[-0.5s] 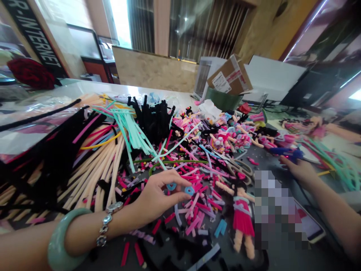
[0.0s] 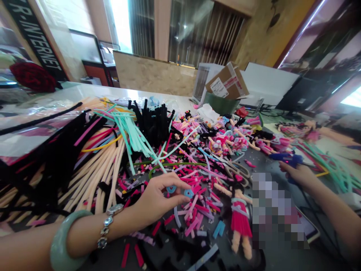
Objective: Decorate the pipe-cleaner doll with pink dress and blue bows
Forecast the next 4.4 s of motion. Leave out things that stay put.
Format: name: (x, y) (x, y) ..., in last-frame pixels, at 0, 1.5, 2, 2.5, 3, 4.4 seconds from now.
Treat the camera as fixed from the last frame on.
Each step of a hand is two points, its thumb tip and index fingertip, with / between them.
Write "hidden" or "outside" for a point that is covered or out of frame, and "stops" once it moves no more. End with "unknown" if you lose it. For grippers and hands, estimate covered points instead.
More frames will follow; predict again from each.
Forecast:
dark blue hot glue gun: hidden (299, 165) (291, 166) stops
small blue pipe-cleaner loop: (188, 193) (188, 195) (189, 195) (188, 197) (188, 197) (193, 212)
small blue pipe-cleaner loop: (171, 189) (171, 190) (171, 189) (171, 190) (172, 191) (174, 204)
left hand: (189, 197)/(190, 190) (189, 198)/(191, 192) (189, 199)/(191, 191) (190, 201)/(190, 194) (190, 203)/(190, 195) (195, 217)/(195, 210)

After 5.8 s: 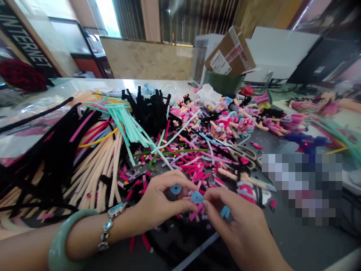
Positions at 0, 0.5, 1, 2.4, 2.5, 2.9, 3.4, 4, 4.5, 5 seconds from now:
small blue pipe-cleaner loop: (197, 197) (202, 192) (201, 194) (200, 200) (200, 200) (197, 193) (201, 199) (209, 205) (208, 214) (204, 207)
small blue pipe-cleaner loop: (176, 190) (188, 185) hidden (197, 205) (196, 204) (194, 197) (195, 205) (194, 190) (195, 196) (195, 197)
left hand: (198, 209)/(198, 192) (190, 182)/(196, 175) (200, 197)/(194, 192) (200, 195)/(199, 203) (200, 195)/(199, 203) (195, 187)/(196, 197) (200, 196)/(201, 203) (193, 184)/(192, 194) (194, 190)/(192, 201) (194, 190)/(192, 201)
right hand: (209, 203)/(204, 206) (215, 196)/(209, 200) (211, 198)/(207, 203) (208, 204)/(207, 211) (209, 203)/(206, 209) (212, 197)/(205, 196) (203, 206)/(199, 210) (217, 207)/(221, 221) (213, 215)/(211, 221) (212, 214)/(205, 209)

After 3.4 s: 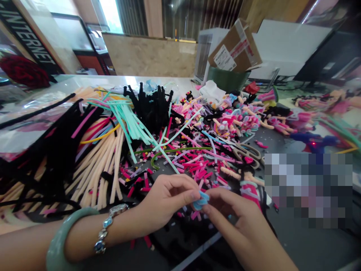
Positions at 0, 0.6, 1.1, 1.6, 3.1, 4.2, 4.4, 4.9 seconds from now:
small blue pipe-cleaner loop: (204, 198) (211, 205) (211, 214) (207, 206) (206, 209) (211, 210) stops
small blue pipe-cleaner loop: (197, 204) (197, 189) (198, 195) (198, 196) (200, 207) stops
left hand: (203, 195)/(203, 202) (196, 183)/(195, 193) (196, 188)/(194, 200) (196, 189)/(194, 200) (198, 201)/(199, 214) (198, 206)/(197, 217) stops
right hand: (205, 206)/(201, 209) (220, 207)/(224, 221) (216, 215)/(214, 221) (214, 214)/(208, 208) (218, 216)/(210, 214) (212, 212)/(205, 205) (212, 211)/(206, 204) (212, 209)/(206, 204)

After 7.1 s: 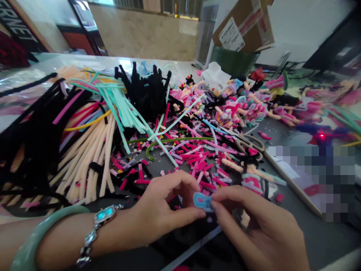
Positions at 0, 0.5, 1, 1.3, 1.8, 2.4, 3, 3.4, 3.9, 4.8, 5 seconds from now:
small blue pipe-cleaner loop: (200, 200) (198, 200) (197, 201) (197, 201) (196, 202) (196, 204) (197, 205) (198, 205) (200, 206) (202, 209) (202, 209)
left hand: (203, 214)/(197, 195) (199, 210)/(198, 197) (201, 210)/(198, 199) (201, 212)/(199, 200) (200, 210)/(198, 200) (200, 211)/(201, 202) (202, 215)/(205, 206) (202, 215)/(205, 207) (200, 214)/(204, 210) (198, 216)/(203, 213) (198, 217)/(203, 213)
right hand: (219, 204)/(214, 203) (218, 206)/(211, 205) (218, 204)/(211, 204) (217, 206)/(212, 207) (215, 207)/(211, 210) (214, 209)/(206, 198) (212, 212)/(207, 202) (214, 212)/(209, 206) (214, 213)/(207, 205) (210, 213)/(203, 204) (211, 214)/(203, 205)

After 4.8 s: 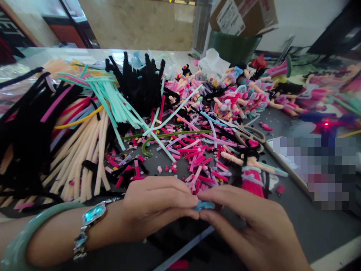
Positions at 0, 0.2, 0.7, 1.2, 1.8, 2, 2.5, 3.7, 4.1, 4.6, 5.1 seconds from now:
small blue pipe-cleaner loop: (209, 205) (209, 206) (208, 205) (209, 206) (209, 207) (209, 208) (211, 208) (209, 211) (208, 211) (205, 213) (204, 211)
left hand: (195, 212)/(200, 209) (195, 214)/(200, 209) (195, 214)/(199, 208) (194, 213)/(201, 208) (193, 216)/(201, 209) (193, 217)/(200, 211) (196, 222)/(203, 211) (191, 206)/(198, 212) (189, 207)/(199, 214) (188, 220)/(197, 217) (189, 221)/(196, 217)
right hand: (207, 209)/(200, 200) (208, 210)/(199, 201) (208, 209)/(199, 203) (208, 209)/(199, 204) (209, 211)/(201, 208) (208, 211)/(201, 210) (209, 208)/(202, 208) (209, 209)/(203, 214) (209, 210)/(201, 208) (204, 220)/(204, 204) (222, 209)/(212, 214)

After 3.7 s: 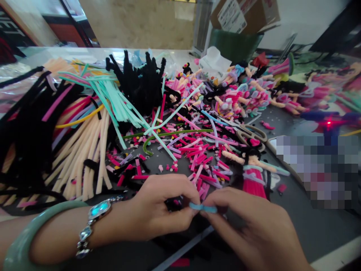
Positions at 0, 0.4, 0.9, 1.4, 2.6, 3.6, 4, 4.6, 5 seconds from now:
small blue pipe-cleaner loop: (210, 209) (210, 210) (207, 211) (206, 210) (206, 209) (204, 210) (202, 206) (204, 210) (205, 210)
left hand: (192, 205)/(199, 211) (191, 206)/(200, 212) (190, 218)/(199, 216) (191, 219)/(198, 216) (194, 217)/(194, 212) (194, 217)/(190, 215) (193, 217)/(192, 213) (191, 216)/(194, 213) (190, 215)/(195, 213)
right hand: (210, 207)/(205, 212) (211, 208)/(202, 207) (205, 218)/(206, 202) (224, 208)/(214, 213) (215, 213)/(212, 215) (215, 214)/(216, 218) (219, 214)/(217, 212) (215, 212)/(228, 208) (213, 211)/(232, 218)

